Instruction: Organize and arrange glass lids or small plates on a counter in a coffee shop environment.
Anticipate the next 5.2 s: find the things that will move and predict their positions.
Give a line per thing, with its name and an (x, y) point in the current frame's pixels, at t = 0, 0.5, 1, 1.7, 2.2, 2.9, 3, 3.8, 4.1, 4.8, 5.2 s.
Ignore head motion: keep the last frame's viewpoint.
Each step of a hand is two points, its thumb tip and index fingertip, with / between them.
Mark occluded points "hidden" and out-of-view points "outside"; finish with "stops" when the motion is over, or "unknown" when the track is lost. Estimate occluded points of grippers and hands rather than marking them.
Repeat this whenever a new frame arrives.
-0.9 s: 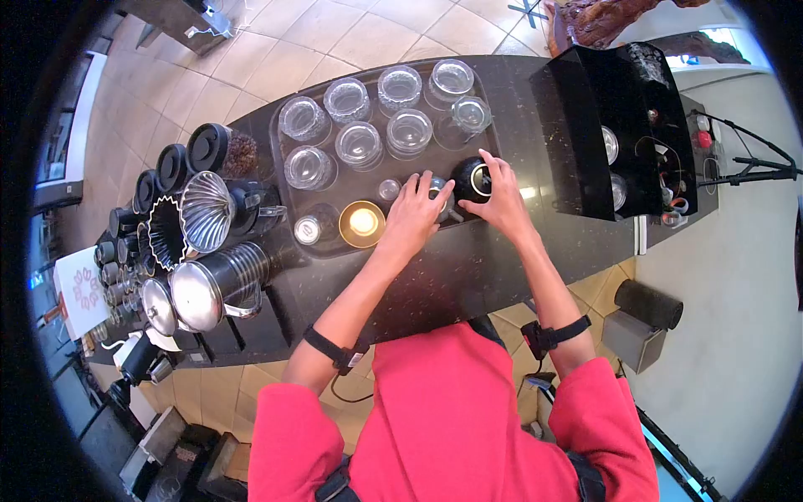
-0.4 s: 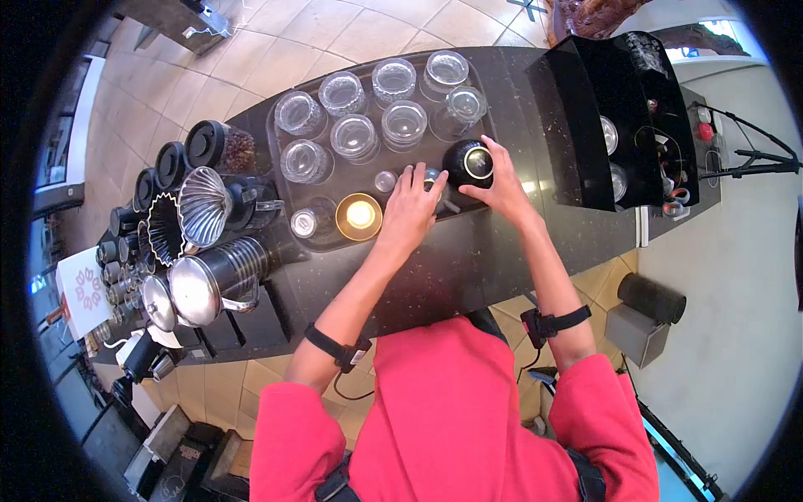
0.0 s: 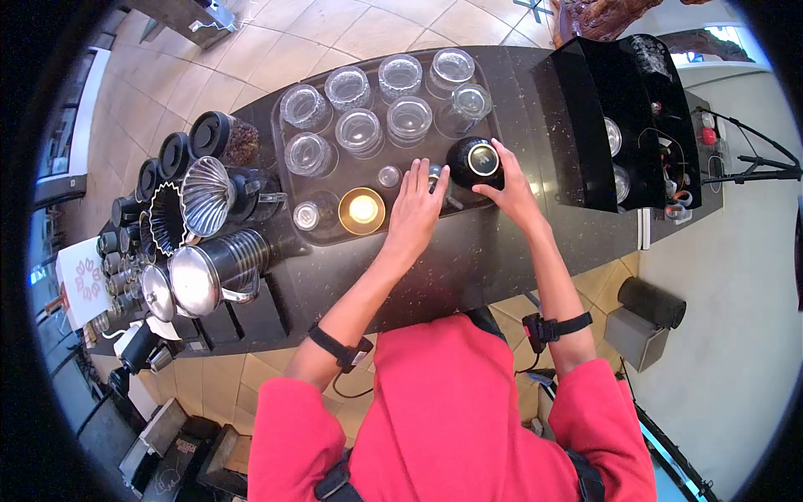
small gray cup: (434, 179) (423, 187) (417, 181) (425, 174) (424, 173) (416, 186) (416, 186) (416, 186) hidden hidden hidden
small clear shot glass: (389, 177) (388, 177) (377, 172) (371, 172) (371, 172) (371, 172) (371, 172) hidden hidden hidden hidden
left hand: (430, 198)/(445, 168) (392, 189)/(393, 161) (375, 182)/(379, 153) (429, 204)/(443, 163) (429, 203)/(441, 164) (409, 274)/(408, 250) (402, 298)/(400, 278) (377, 432)/(377, 429) (368, 449)/(372, 444) (285, 440)/(285, 435) (277, 452)/(280, 449)
right hand: (474, 189)/(494, 139) (430, 215)/(423, 167) (416, 206)/(416, 160) (502, 187)/(504, 159) (500, 190)/(503, 163) (495, 276)/(497, 247) (487, 301)/(485, 275) (423, 334)/(420, 328) (366, 358)/(366, 351) (282, 367)/(285, 363) (207, 380)/(209, 375)

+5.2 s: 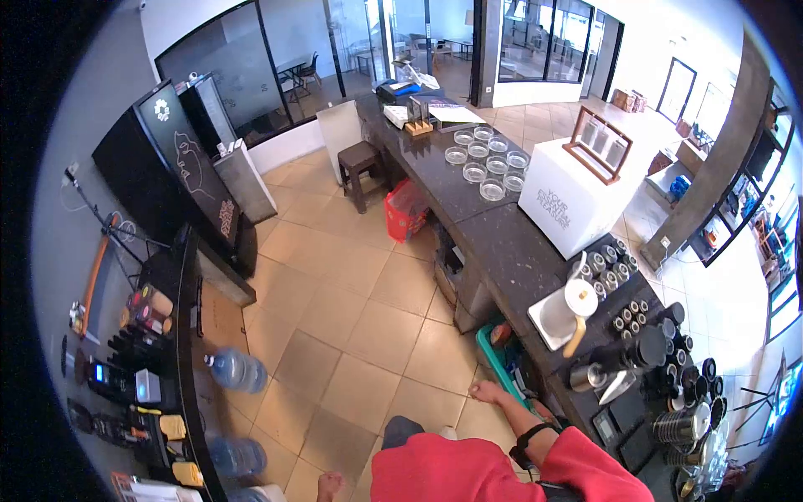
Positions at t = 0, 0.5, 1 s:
left hand: (338, 470)/(339, 470) (307, 338)/(305, 340) (338, 187)/(340, 187)
right hand: (470, 392)/(470, 392) (413, 270)/(413, 268) (406, 176)/(407, 176)

